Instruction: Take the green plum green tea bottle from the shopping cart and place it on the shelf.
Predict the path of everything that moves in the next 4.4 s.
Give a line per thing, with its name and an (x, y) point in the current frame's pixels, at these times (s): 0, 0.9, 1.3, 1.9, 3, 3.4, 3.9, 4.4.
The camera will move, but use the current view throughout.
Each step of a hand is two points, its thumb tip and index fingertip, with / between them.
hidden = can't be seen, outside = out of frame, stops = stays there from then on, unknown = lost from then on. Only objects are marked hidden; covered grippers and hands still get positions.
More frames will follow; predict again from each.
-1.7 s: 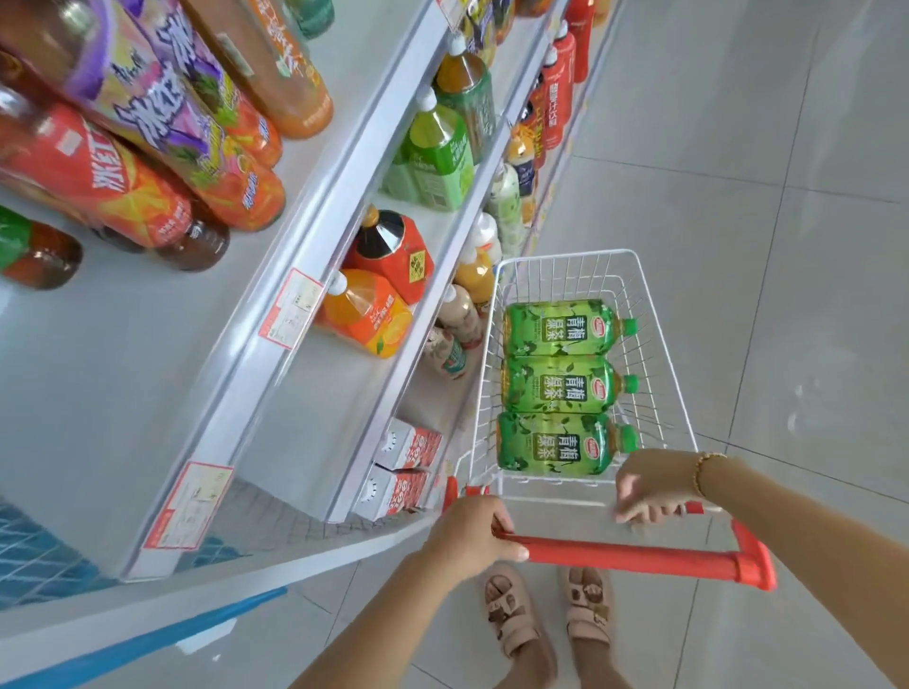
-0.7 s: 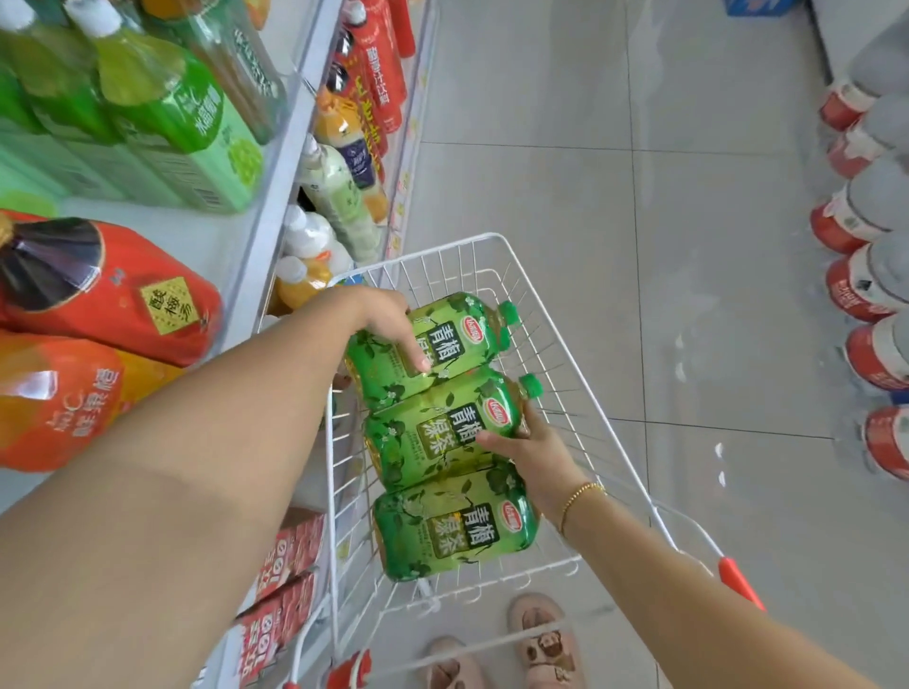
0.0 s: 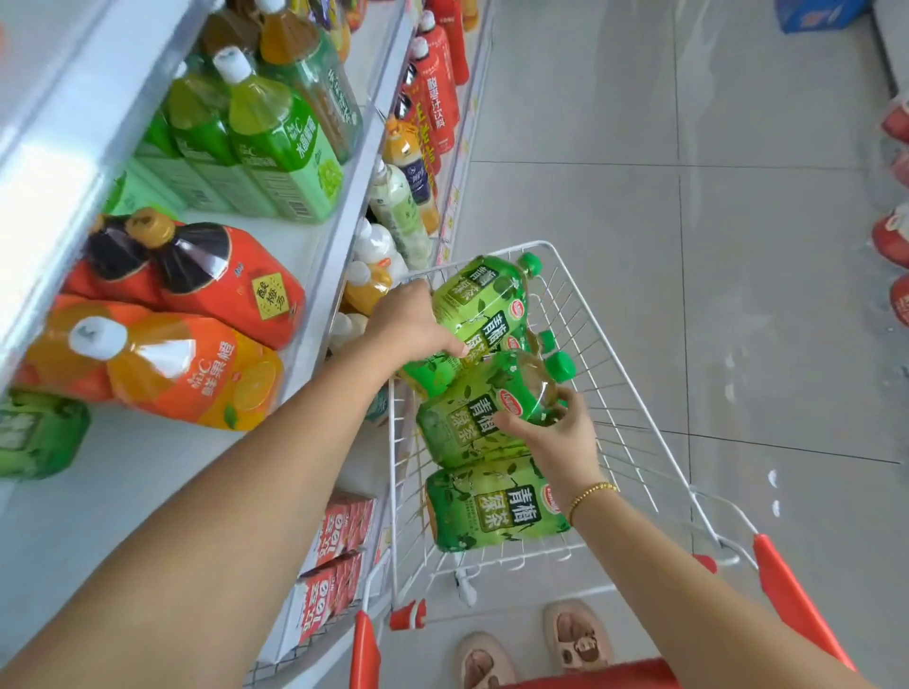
green plum green tea bottle: (476, 298) (102, 554) (33, 484) outside outside outside outside outside
green plum green tea bottle: (490, 406) (250, 445) (160, 463) (115, 487) (8, 444) outside stops
green plum green tea bottle: (500, 501) (500, 501) (500, 501) (500, 501) (500, 501) (500, 501) (500, 501) (503, 470)
left hand: (470, 351)/(435, 306) (204, 562)/(67, 591) (120, 483)/(28, 506) (53, 544)/(15, 529) (27, 542)/outside (20, 554)/outside (422, 454)/(406, 454) (482, 505)/(474, 440)
right hand: (488, 418)/(536, 389) (271, 487)/(288, 383) (178, 509)/(166, 404) (115, 544)/(51, 446) (144, 480)/(49, 462) (147, 517)/(80, 498) (483, 441)/(493, 413) (583, 455)/(571, 443)

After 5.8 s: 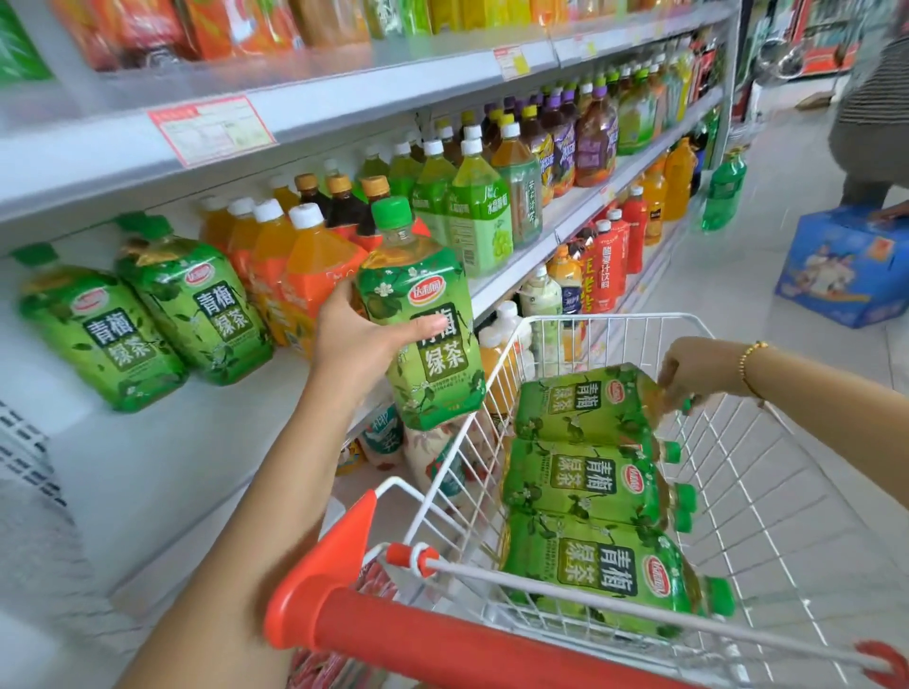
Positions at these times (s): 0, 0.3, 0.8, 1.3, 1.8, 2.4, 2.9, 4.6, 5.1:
green plum green tea bottle: (420, 324) (390, 344) (182, 360) (64, 406) (65, 402) (22, 398) outside (58, 408) (58, 408)
green plum green tea bottle: (594, 405) (557, 386) (390, 304) (196, 351) (186, 348) (151, 356) (109, 356) (140, 373) (140, 373)
green plum green tea bottle: (594, 483) (594, 483) (594, 483) (594, 483) (594, 483) (594, 483) (594, 483) (594, 483) (590, 446)
left hand: (452, 323)/(396, 280) (416, 346)/(366, 298) (249, 382)/(100, 316) (141, 402)/outside (135, 409)/outside (93, 452)/(0, 459) (76, 420)/outside (498, 358)/(476, 363) (525, 429)/(513, 407)
right hand: (658, 412)/(664, 400) (543, 357)/(559, 349) (357, 216)/(355, 199) (108, 292)/(101, 261) (134, 355)/(177, 277) (160, 355)/(180, 300) (135, 353)/(163, 319) (558, 388)/(538, 372) unknown

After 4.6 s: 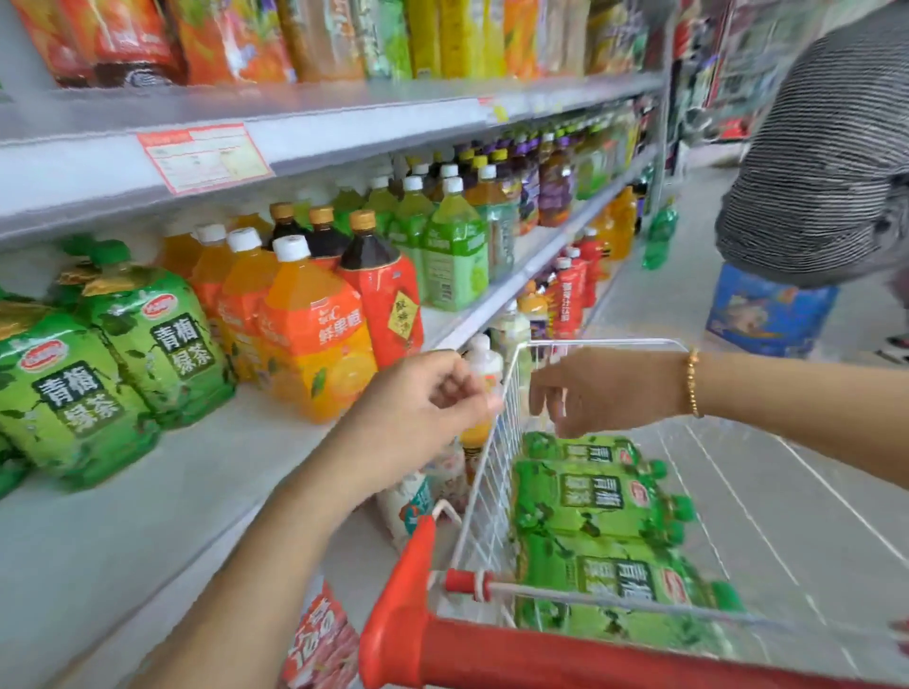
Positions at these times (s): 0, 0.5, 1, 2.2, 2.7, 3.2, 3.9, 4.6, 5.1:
green plum green tea bottle: (596, 497) (589, 472) (582, 447) (539, 424) (440, 359) (412, 407) (351, 430) outside outside
green plum green tea bottle: (618, 585) (618, 585) (618, 585) (602, 552) (580, 479) (562, 483) (551, 442) (130, 382) (150, 397)
left hand: (507, 402)/(485, 407) (519, 470)/(505, 447) (556, 468)/(536, 387) (552, 435)/(520, 386) (447, 357)/(421, 319) (421, 406)/(393, 370) (371, 445)/(330, 391) (52, 439)/outside outside

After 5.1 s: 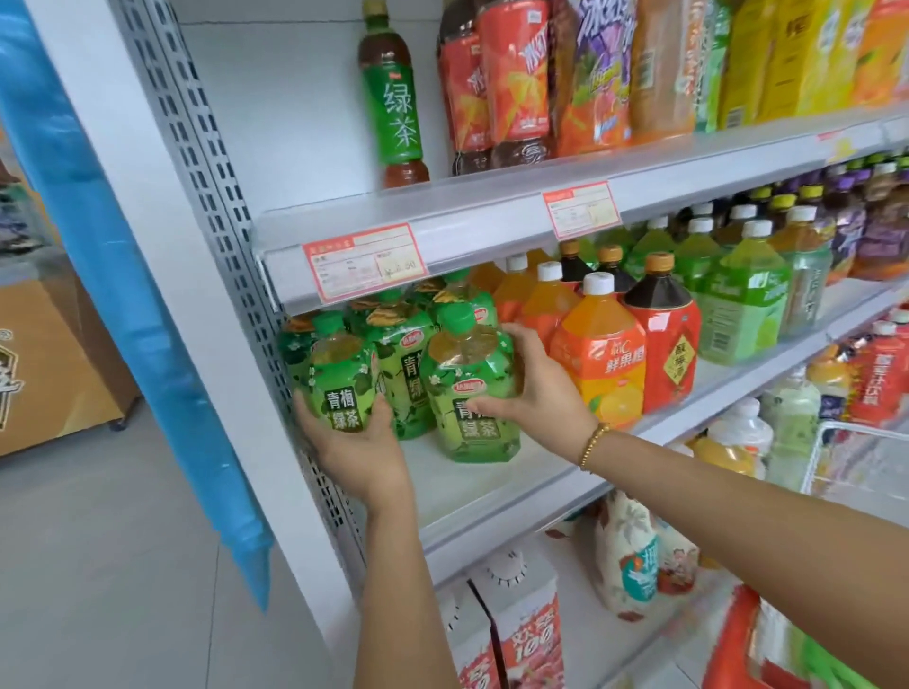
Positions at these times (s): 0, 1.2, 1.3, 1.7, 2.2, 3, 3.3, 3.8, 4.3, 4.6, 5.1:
green plum green tea bottle: (473, 386) (487, 361) (506, 375) stops
green plum green tea bottle: outside outside outside outside outside outside outside outside (862, 474) (835, 439) (697, 350)
left hand: (381, 395)/(299, 395) (419, 402)/(392, 379) (462, 393)/(476, 398) (764, 472)/(752, 475) (785, 580)/(814, 523) (778, 568)/(814, 517) (845, 621)/(891, 531) outside/(896, 442) outside/(853, 454) (898, 442)/(823, 423) (787, 381)/(670, 317)
right hand: (464, 407)/(495, 327) (542, 388)/(479, 352) (530, 398)/(497, 373) (755, 471)/(781, 473) outside outside outside outside outside outside outside

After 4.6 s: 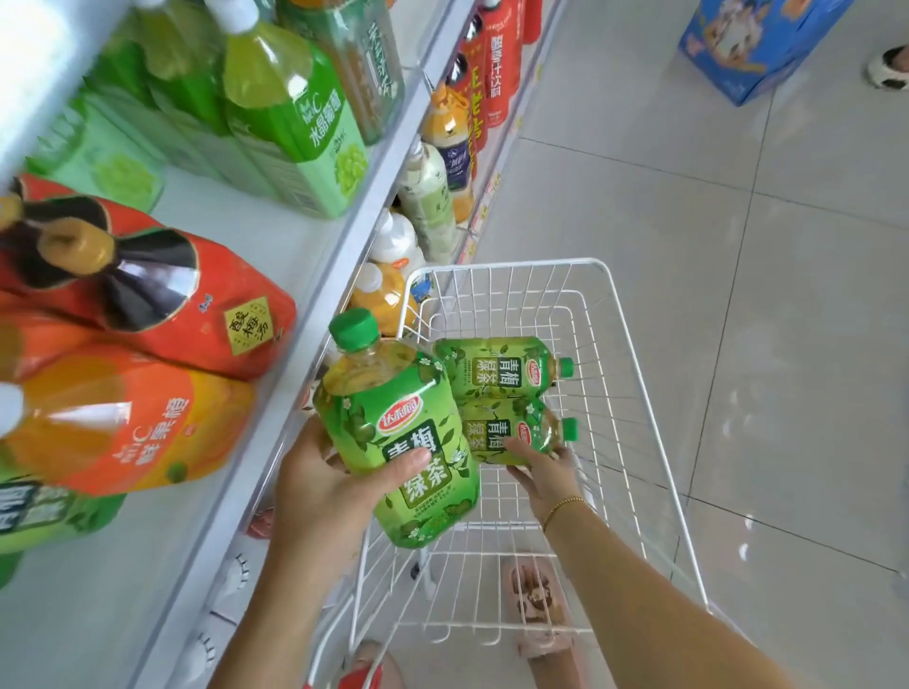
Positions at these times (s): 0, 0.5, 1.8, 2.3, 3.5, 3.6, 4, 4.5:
green plum green tea bottle: (399, 438) outside outside outside outside outside outside outside
green plum green tea bottle: (508, 430) (505, 497) (5, 609) outside outside outside outside outside
left hand: (430, 467)/(390, 415) outside/(63, 676) outside outside outside outside outside (372, 465)/(363, 456)
right hand: (501, 445)/(530, 434) (499, 557)/(538, 454) (26, 648)/(68, 530) outside/(28, 616) outside outside outside (501, 415)/(516, 396)

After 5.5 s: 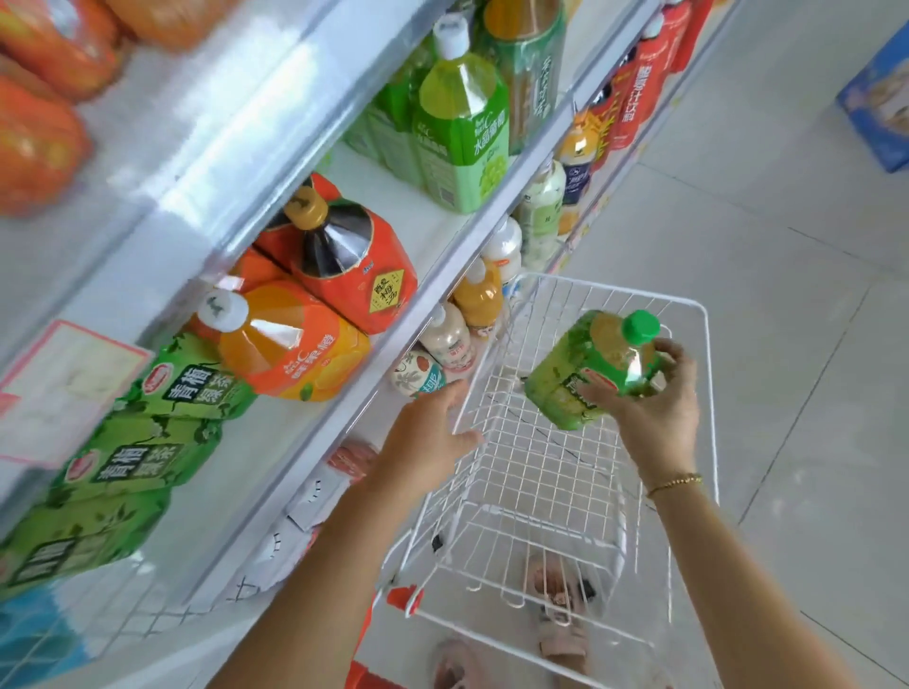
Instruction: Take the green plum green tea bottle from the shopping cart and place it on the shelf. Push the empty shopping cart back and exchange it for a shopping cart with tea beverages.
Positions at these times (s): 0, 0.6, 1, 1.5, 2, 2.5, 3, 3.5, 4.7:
white wire shopping cart with red handle: (568, 462) (568, 462) (568, 462) (568, 462) (568, 462) (576, 501) outside outside outside
green plum green tea bottle: (594, 368) (286, 551) (169, 491) (210, 424) (208, 440) (208, 440) hidden hidden hidden
left hand: (480, 436)/(468, 378) (325, 624)/(232, 528) (215, 528)/(128, 498) (229, 452)/(168, 443) outside outside outside outside outside
right hand: (580, 384)/(643, 341) (317, 636)/(295, 480) (368, 514)/(410, 450) (366, 544)/(389, 507) outside outside outside outside outside

